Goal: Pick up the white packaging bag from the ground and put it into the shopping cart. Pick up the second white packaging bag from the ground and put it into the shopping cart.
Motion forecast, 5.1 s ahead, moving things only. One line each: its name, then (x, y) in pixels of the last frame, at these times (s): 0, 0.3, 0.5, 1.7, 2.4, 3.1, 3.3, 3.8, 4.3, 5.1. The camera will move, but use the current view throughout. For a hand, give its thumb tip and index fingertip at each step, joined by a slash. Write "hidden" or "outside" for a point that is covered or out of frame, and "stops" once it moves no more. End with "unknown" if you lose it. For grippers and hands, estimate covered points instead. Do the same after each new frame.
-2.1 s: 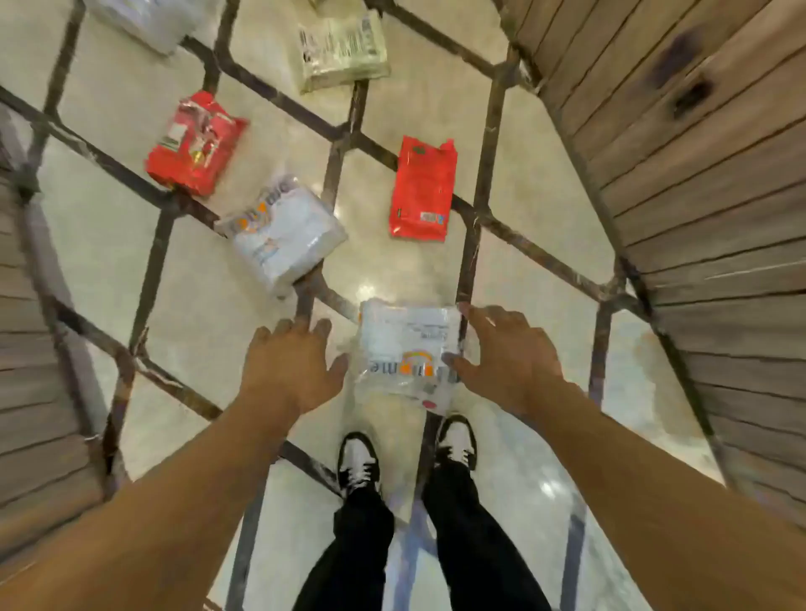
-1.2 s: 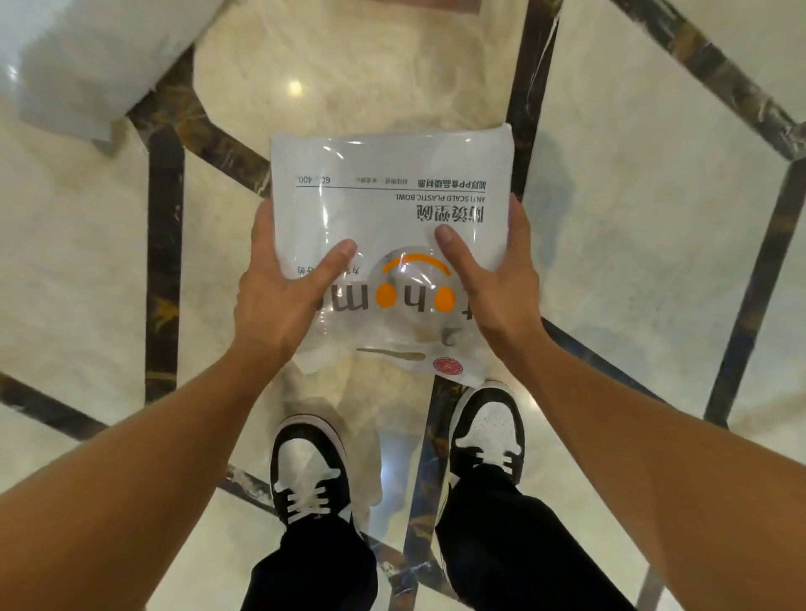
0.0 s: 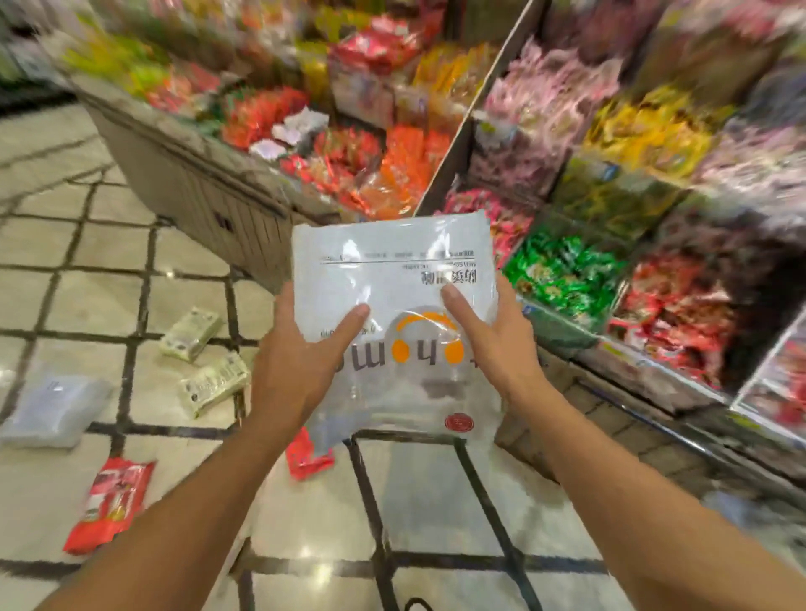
white tohome plastic bowl bag: (395, 325) outside hidden hidden outside outside outside outside hidden hidden
left hand: (359, 306)/(319, 282) (711, 116)/(591, 68) unknown
right hand: (448, 287)/(471, 260) outside unknown

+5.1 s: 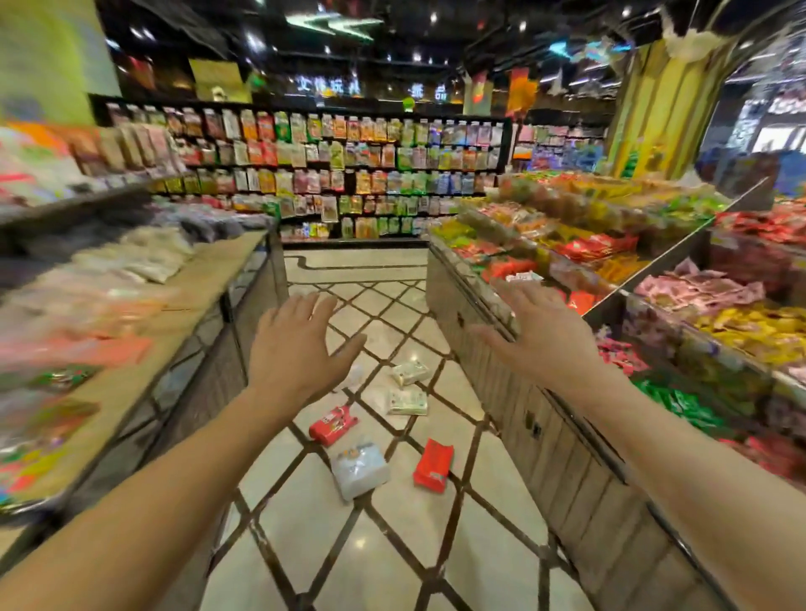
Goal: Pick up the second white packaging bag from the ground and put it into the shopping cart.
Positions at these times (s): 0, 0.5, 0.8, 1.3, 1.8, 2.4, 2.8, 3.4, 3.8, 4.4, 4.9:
white tohome plastic bowl bag: (359, 469) (359, 469) (359, 469) (359, 469) (359, 469) (358, 469) (358, 463) (359, 449) (367, 402) (404, 248) (463, 215)
left hand: (364, 332)/(332, 305) (362, 291)/(340, 280) (364, 291)/(348, 284) (354, 308)/(342, 314) (345, 406)/(333, 413) (352, 447)/(329, 457) (349, 439)/(336, 445) (351, 428)/(333, 434) (359, 384)/(343, 384) (401, 233)/(386, 228) (476, 200)/(477, 184)
right hand: (469, 320)/(493, 270) (429, 286)/(443, 263) (424, 287)/(436, 270) (386, 294)/(395, 291) (377, 387)/(382, 383) (366, 444)/(378, 437) (363, 438)/(371, 439) (360, 425)/(367, 424) (372, 381)/(378, 376) (417, 237)/(429, 231) (484, 204)/(513, 197)

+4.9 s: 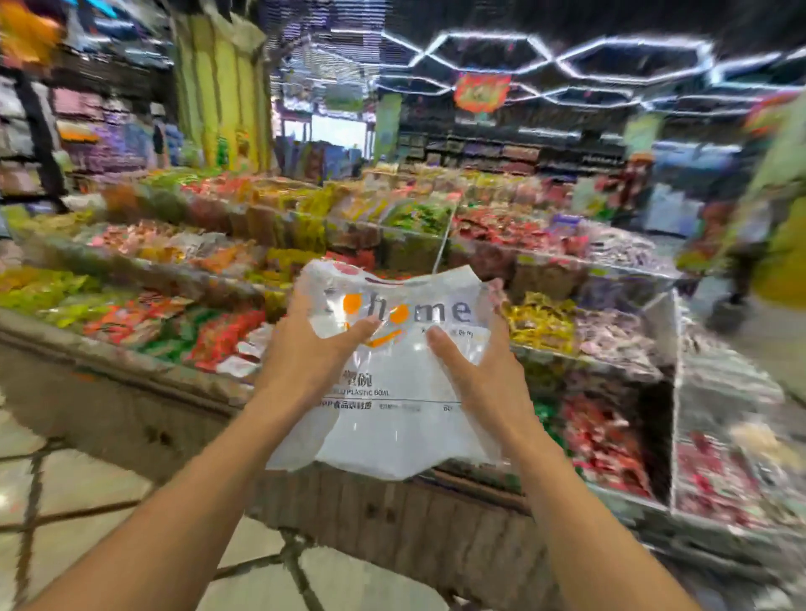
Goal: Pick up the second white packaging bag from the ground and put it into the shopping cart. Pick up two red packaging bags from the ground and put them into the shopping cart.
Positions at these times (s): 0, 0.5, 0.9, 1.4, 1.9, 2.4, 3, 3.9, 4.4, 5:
white tohome plastic bowl bag: (390, 372) outside outside outside outside outside outside outside hidden hidden
left hand: (375, 315)/(319, 265) outside outside outside outside outside outside outside outside unknown
right hand: (432, 327)/(470, 293) outside unknown

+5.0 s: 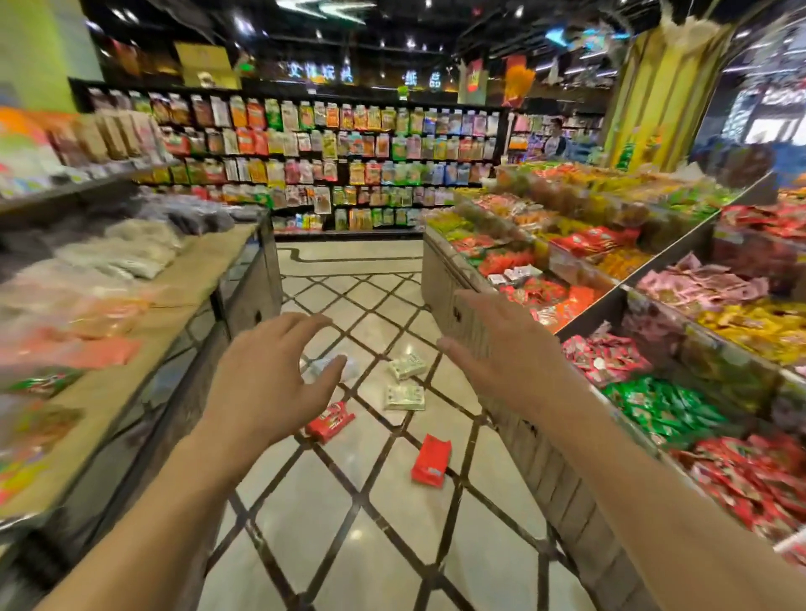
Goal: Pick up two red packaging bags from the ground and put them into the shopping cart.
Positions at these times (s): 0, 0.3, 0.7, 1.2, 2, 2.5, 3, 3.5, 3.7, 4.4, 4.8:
red paper cup pack with cartoon figures: (329, 421) (329, 421) (329, 421) (329, 421) (329, 421) (329, 421) (327, 418) (346, 425) (344, 425) (347, 423) (364, 398)
red paper cup pack with barcode: (431, 461) (431, 461) (431, 461) (431, 461) (431, 461) (420, 449) (372, 430) (378, 432) (380, 436) (377, 430) (401, 412)
left hand: (344, 357)/(328, 317) (353, 302)/(345, 281) (338, 272)/(327, 265) (347, 279)/(342, 280) (354, 418)/(351, 411) (362, 411)/(359, 403) (346, 415)/(340, 408) (350, 414)/(346, 410) (349, 413)/(332, 407) (350, 411)/(338, 414) (367, 386)/(360, 387)
right hand: (439, 337)/(456, 292) (415, 298)/(426, 282) (398, 274)/(409, 265) (386, 274)/(399, 274) (411, 437)/(421, 433) (391, 437)/(404, 428) (357, 422)/(365, 410) (363, 419)/(369, 418) (376, 419)/(393, 410) (373, 412)/(383, 415) (398, 390)/(409, 394)

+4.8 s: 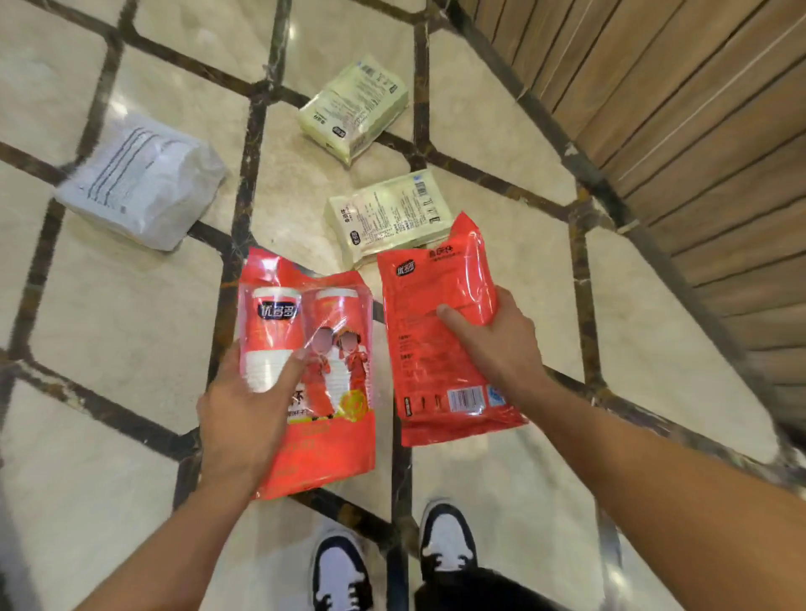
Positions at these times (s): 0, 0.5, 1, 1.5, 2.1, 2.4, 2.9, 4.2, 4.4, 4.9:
red paper cup pack with barcode: (447, 334) hidden hidden hidden hidden hidden hidden outside outside outside

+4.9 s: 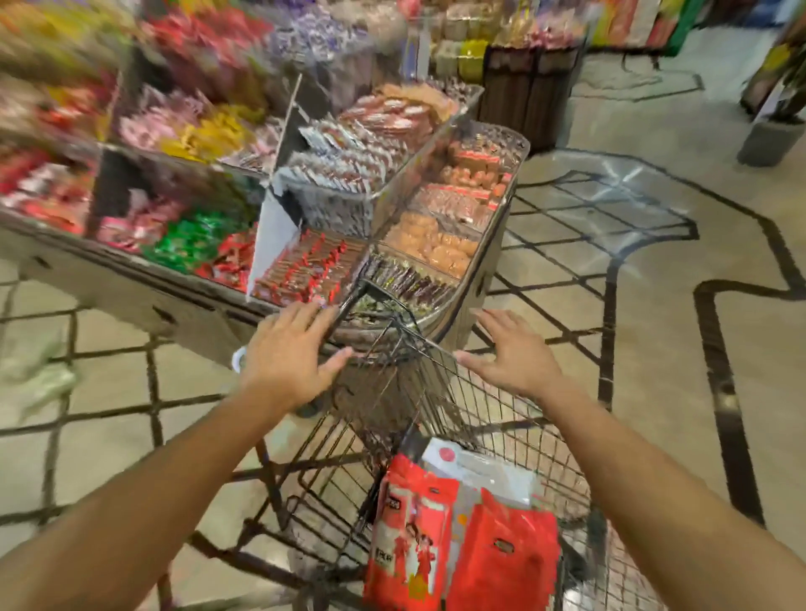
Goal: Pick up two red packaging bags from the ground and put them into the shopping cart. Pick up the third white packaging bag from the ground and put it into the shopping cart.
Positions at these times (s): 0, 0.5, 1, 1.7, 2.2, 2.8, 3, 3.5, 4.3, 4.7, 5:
left hand: (352, 342)/(332, 301) outside outside outside outside outside outside outside outside outside outside
right hand: (449, 351)/(468, 306) (60, 331)/(115, 255) outside outside outside outside outside outside outside outside outside

